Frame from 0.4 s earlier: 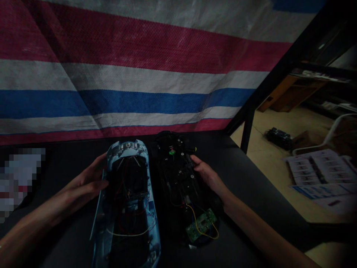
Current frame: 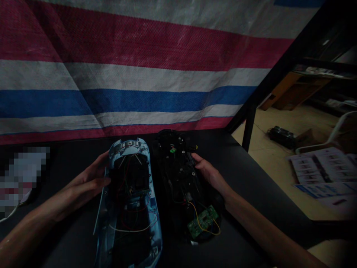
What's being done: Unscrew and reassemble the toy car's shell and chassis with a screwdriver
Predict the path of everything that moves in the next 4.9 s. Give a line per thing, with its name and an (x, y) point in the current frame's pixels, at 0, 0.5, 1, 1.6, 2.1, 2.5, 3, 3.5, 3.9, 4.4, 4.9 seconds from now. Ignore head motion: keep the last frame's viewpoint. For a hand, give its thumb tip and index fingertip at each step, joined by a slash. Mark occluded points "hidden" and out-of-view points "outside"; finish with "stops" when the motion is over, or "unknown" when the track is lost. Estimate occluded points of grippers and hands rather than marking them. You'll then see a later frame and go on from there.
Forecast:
black toy car chassis: (184, 185) (183, 186) (183, 184) (185, 185) (188, 184) (192, 181) (193, 180) (159, 202) (123, 225) (130, 215) (129, 206)
left hand: (107, 175)/(113, 152) (107, 175)/(112, 153) (108, 173)/(113, 152) (110, 177)/(116, 151) (108, 178)/(114, 153) (108, 179)/(114, 152) (104, 183)/(111, 152) (103, 185)/(110, 153) (102, 188)/(109, 153) (100, 181)/(110, 154) (106, 182)/(113, 153)
right hand: (194, 167)/(187, 159) (194, 167)/(185, 159) (195, 167)/(188, 160) (195, 167)/(186, 159) (196, 166)/(187, 159) (197, 165)/(191, 160) (210, 166)/(179, 165) unknown

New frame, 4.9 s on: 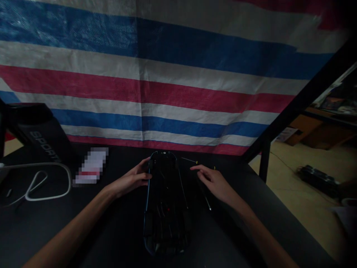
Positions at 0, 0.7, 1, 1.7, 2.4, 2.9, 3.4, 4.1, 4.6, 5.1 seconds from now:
left hand: (151, 176)/(153, 158) (149, 174)/(151, 158) (150, 174)/(151, 157) (150, 173)/(152, 158) (151, 173)/(152, 157) (151, 173)/(152, 157) (151, 165)/(145, 151) (197, 191)/(202, 193) (202, 192)/(203, 193) (173, 171)/(172, 169)
right hand: (199, 174)/(191, 168) (204, 178)/(194, 181) (202, 181)/(192, 183) (205, 186)/(193, 185) (206, 176)/(198, 171) (212, 176)/(202, 171) (217, 170)/(210, 172) (214, 174)/(205, 169) (218, 175)/(207, 171) (212, 176)/(202, 172)

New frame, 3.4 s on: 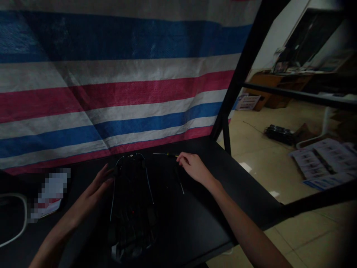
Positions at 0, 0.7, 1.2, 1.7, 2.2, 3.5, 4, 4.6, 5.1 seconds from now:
left hand: (113, 178)/(108, 164) (166, 187)/(171, 187) (171, 186)/(172, 186) (133, 178)/(134, 176) (147, 184)/(147, 185) (151, 182)/(151, 182) stops
right hand: (183, 160)/(178, 164) (183, 165)/(174, 162) (186, 164)/(176, 163) (181, 166)/(172, 165) (173, 172)/(171, 169) (172, 169)/(168, 167) stops

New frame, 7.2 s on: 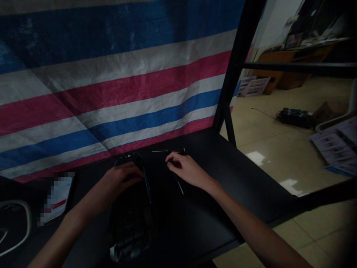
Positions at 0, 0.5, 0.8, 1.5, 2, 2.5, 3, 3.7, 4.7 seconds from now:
black-handled screwdriver: (177, 179) (177, 179) (177, 179) (177, 179) (176, 176) (170, 174) (166, 173) (141, 163) (143, 165)
left hand: (141, 179)/(144, 180) (144, 182)/(145, 184) (141, 181)/(144, 184) (143, 174)/(145, 181) (142, 184)/(145, 181) (134, 178)/(139, 170) (114, 172)/(115, 160) (110, 180)/(116, 178) (114, 179)/(122, 175)
right hand: (168, 166)/(165, 164) (168, 166)/(165, 164) (168, 166)/(165, 164) (169, 165)/(165, 162) (168, 164)/(165, 162) (166, 160)/(168, 162) (165, 162)/(166, 166) (128, 171)/(132, 171) (131, 174)/(135, 174)

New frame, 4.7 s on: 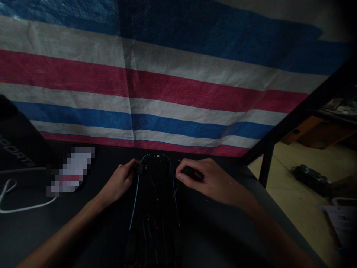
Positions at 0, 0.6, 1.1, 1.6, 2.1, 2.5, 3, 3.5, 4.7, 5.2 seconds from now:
black-handled screwdriver: (188, 173) (187, 176) (189, 177) (189, 176) (183, 179) (183, 181) (183, 183) stops
left hand: (136, 170)/(143, 169) (139, 163)/(144, 160) (147, 179)/(149, 156) (146, 179)/(148, 158) stops
right hand: (178, 179)/(177, 180) (177, 181)/(176, 182) (178, 183)/(177, 184) (178, 183)/(176, 182) (175, 178)/(168, 176) (174, 185)/(172, 180) (177, 184)/(174, 182) (179, 183)/(173, 179) (179, 188)/(174, 186) (181, 188)/(174, 183)

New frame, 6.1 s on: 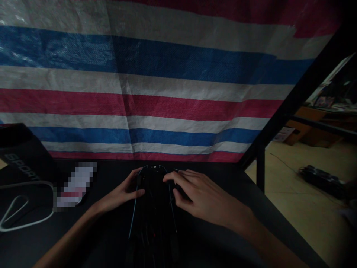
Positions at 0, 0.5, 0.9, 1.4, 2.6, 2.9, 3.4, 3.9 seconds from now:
black-handled screwdriver: (178, 191) (180, 187) (185, 193) (186, 191) (216, 200) (214, 202) (203, 202) (143, 200)
right hand: (175, 191)/(164, 182) (176, 190)/(169, 187) (181, 193)/(175, 188) (184, 188)/(182, 195) (209, 208)/(209, 209) (209, 207)/(208, 209) (194, 207)/(194, 208) (136, 209)/(133, 208)

